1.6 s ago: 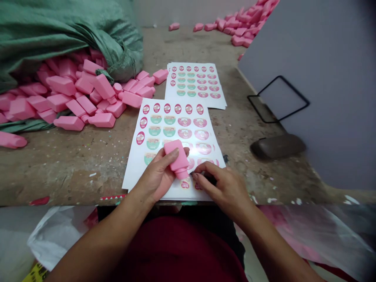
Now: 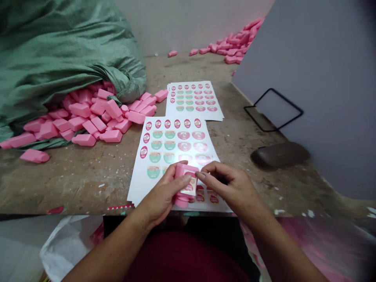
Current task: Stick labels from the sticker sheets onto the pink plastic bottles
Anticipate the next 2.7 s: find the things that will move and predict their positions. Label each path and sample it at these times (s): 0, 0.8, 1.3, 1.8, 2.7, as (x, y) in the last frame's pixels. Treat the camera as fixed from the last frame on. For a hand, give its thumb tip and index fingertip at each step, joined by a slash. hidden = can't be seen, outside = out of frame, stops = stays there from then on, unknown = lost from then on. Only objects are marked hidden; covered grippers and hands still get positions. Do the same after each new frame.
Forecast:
pink plastic bottle: (112, 136) (112, 136) (124, 137) (187, 168) (185, 167)
black tweezers: (213, 175) (209, 172) (227, 191) (220, 193) (217, 192)
left hand: (192, 174)/(190, 163) (89, 187)/(99, 169) (128, 139)/(123, 127) (196, 168)/(193, 159) (186, 160)/(190, 158)
right hand: (197, 174)/(200, 181) (197, 170)/(196, 172) (213, 186)/(211, 186) (211, 188)/(210, 190) (207, 188)/(211, 192)

